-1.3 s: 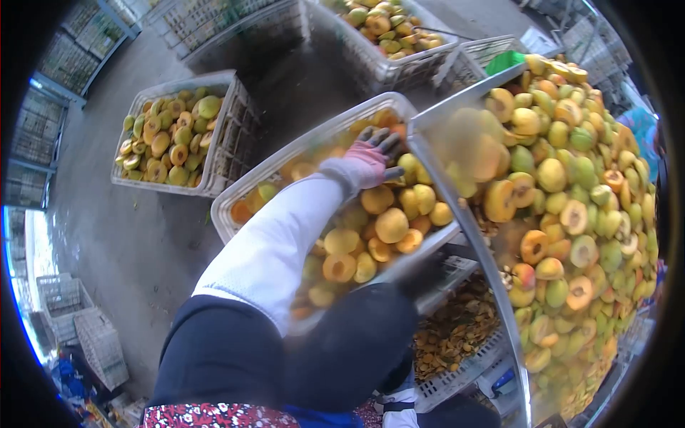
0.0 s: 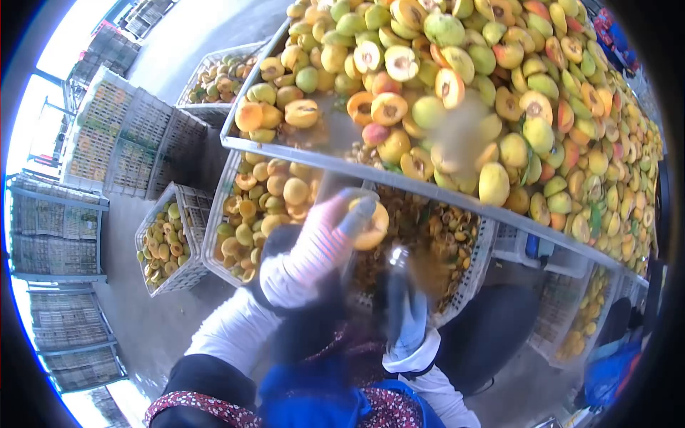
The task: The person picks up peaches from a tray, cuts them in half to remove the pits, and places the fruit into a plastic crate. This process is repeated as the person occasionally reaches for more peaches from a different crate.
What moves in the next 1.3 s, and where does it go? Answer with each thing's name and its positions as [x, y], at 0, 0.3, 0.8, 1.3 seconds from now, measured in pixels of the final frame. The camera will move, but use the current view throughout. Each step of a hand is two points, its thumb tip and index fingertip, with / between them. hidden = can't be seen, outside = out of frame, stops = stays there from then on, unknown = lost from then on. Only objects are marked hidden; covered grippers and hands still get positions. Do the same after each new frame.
yellow peach half: [369, 224] [376, 276] [377, 294] [363, 298]
metal pitting knife: [398, 262] [379, 298] [388, 308] [398, 319]
left hand: [367, 202]/[375, 201] [364, 261]/[377, 256] [372, 280]/[380, 278] [351, 271]/[372, 285]
right hand: [390, 287]/[394, 279] [372, 302]/[382, 295] [361, 325]/[372, 310] [408, 308]/[390, 332]

